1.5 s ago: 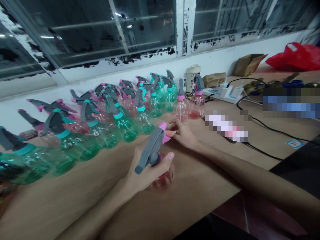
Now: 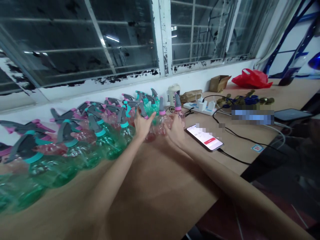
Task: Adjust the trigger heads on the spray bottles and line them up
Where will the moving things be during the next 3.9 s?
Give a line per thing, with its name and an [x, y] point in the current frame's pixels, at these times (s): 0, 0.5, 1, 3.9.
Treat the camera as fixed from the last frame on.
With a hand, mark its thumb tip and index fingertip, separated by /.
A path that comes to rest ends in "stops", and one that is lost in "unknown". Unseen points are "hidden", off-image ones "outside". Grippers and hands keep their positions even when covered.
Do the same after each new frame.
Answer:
pink spray bottle with grey trigger head: [162, 119] [163, 121] [164, 145] hidden
left hand: [154, 113]/[140, 105] [157, 148]/[147, 130] [155, 164]/[146, 147] unknown
right hand: [165, 123]/[168, 117] [159, 119]/[165, 112] [159, 144]/[167, 135] [149, 158]/[149, 154]

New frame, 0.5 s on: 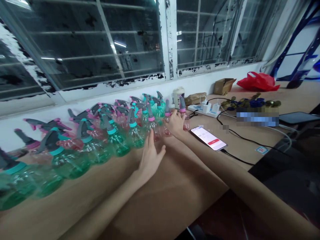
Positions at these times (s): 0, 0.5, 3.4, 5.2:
pink spray bottle with grey trigger head: [168, 121] [170, 142] hidden hidden
left hand: [163, 145]/[154, 128] [161, 159]/[153, 144] unknown
right hand: [164, 119]/[170, 112] [165, 142]/[172, 133] [154, 156]/[155, 152] [154, 150]/[156, 150]

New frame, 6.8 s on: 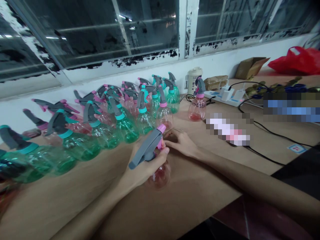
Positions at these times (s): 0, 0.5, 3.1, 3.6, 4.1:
pink spray bottle with grey trigger head: [155, 161] [156, 160] hidden [154, 156] [169, 146]
left hand: [165, 149]/[163, 153] [162, 150]/[159, 164] unknown
right hand: [163, 142]/[166, 138] [164, 140]/[166, 137] [166, 138]/[167, 131] [158, 182]/[159, 153] [170, 160]/[173, 139]

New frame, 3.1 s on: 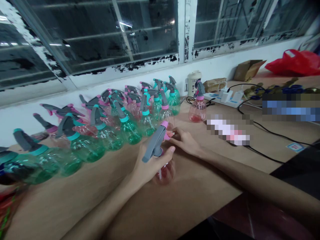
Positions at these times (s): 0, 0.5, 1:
pink spray bottle with grey trigger head: hidden [158, 155] [172, 146]
right hand: [168, 139]/[169, 132] [163, 180]/[163, 153] [173, 159]/[176, 139]

